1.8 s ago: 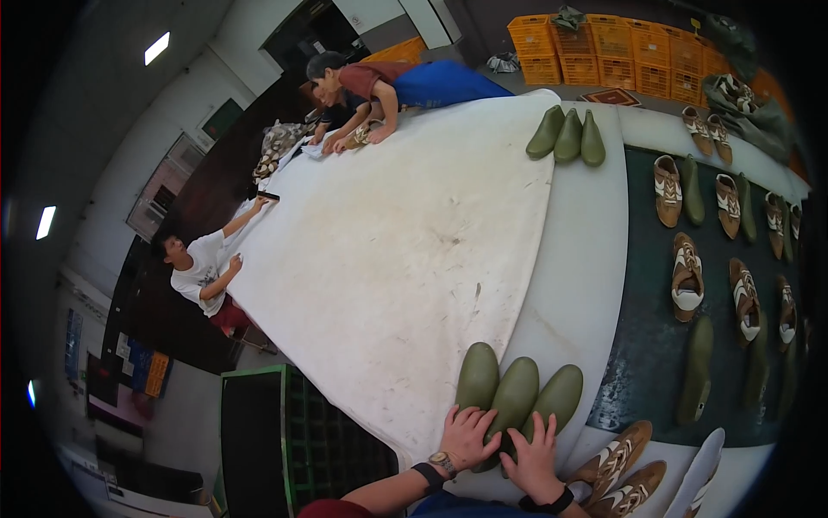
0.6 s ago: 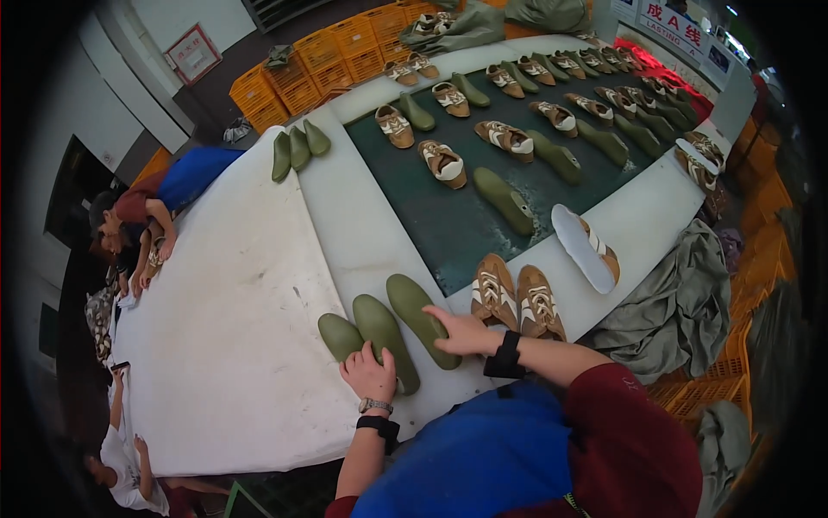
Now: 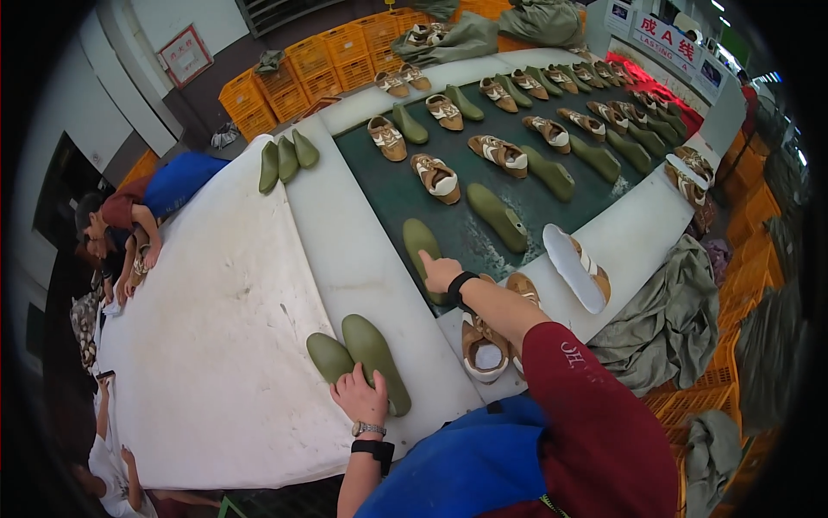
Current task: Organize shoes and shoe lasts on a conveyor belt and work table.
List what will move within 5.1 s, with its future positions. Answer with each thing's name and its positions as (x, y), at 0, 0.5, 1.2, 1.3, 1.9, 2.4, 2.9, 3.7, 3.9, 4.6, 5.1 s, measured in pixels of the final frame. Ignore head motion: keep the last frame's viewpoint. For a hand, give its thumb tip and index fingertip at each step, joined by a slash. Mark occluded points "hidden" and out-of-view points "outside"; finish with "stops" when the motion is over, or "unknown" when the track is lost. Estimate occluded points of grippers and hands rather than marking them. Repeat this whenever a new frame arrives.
green shoe last: (424, 256) (447, 260) stops
brown and white sneaker: (577, 268) (577, 268) (546, 260) (528, 254) (417, 365) (414, 357) (416, 365) (406, 374) (403, 377) (410, 365) (411, 364)
left hand: (375, 374)/(359, 365) (366, 370)/(351, 363) (362, 369)/(348, 362) (366, 370)/(352, 362) (382, 366)/(372, 360) (393, 368)/(376, 359) (387, 373)/(372, 359) (388, 376)/(373, 366) (386, 378)/(371, 367) (380, 374)/(367, 362) (381, 373)/(368, 363)
right hand: (430, 279)/(423, 252) (496, 281)/(491, 262) (566, 294)/(573, 282) (573, 276)/(556, 275) (458, 417)/(458, 401) (462, 405)/(459, 395) (469, 413)/(464, 401) (466, 416)/(458, 408) (464, 418)/(456, 409) (464, 415)/(458, 401) (463, 415)/(458, 401)

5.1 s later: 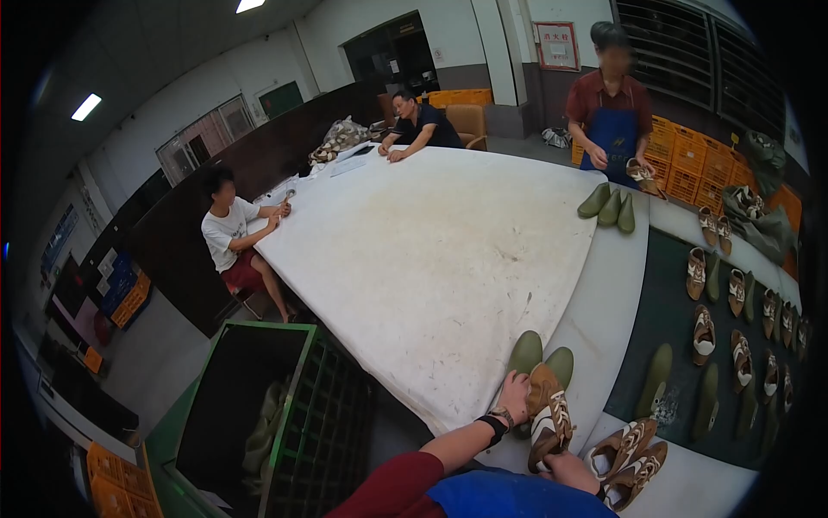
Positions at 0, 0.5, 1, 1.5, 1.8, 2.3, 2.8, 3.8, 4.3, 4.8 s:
brown and white sneaker: (550, 418) (549, 418) (548, 417) (549, 416) (546, 419) (671, 374) (649, 320) (654, 318) (649, 326) (610, 374)
left hand: (531, 401)/(533, 387) (533, 404)/(534, 388) (534, 402)/(537, 387) (536, 401)/(537, 386) (533, 403)/(534, 388) (535, 388)/(532, 377) (522, 396)/(522, 383) (523, 389)/(522, 376) (524, 389)/(525, 377) (604, 374)/(608, 351)
right hand: (540, 478)/(548, 468) (541, 477)/(548, 466) (541, 476)/(546, 467) (541, 476)/(546, 468) (538, 479)/(544, 470) (670, 414)/(674, 400) (643, 338)/(644, 326) (656, 332)/(655, 333) (654, 316)/(658, 313) (607, 362)/(613, 358)

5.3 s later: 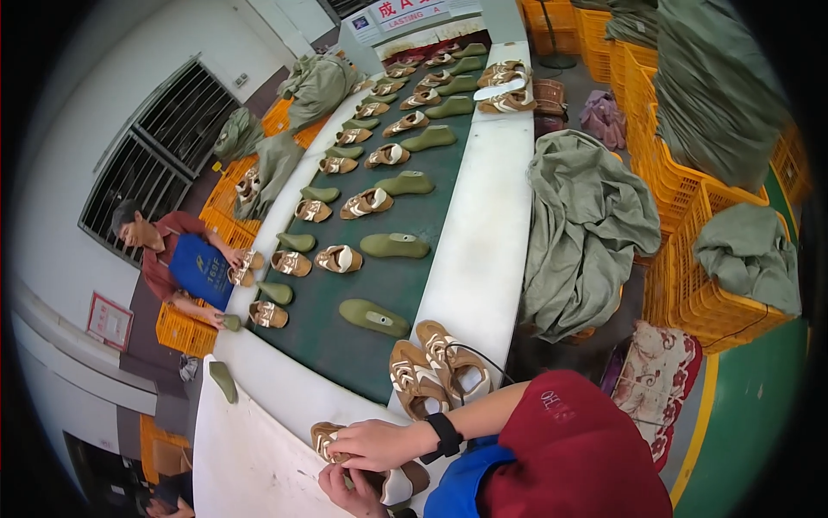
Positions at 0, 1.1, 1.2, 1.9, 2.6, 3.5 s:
brown and white sneaker: (367, 464) (379, 471) (380, 471) (388, 472) (355, 466) (320, 316)
left hand: (354, 465)/(334, 459) (399, 463)/(384, 471) (401, 460)/(381, 467) (380, 473)/(368, 470) (359, 469)/(345, 465) (377, 479)/(371, 483)
right hand: (346, 465)/(333, 453) (380, 453)/(371, 451) (380, 453)/(370, 451) (379, 450)/(360, 444) (431, 468)/(398, 466) (335, 324)/(326, 317)

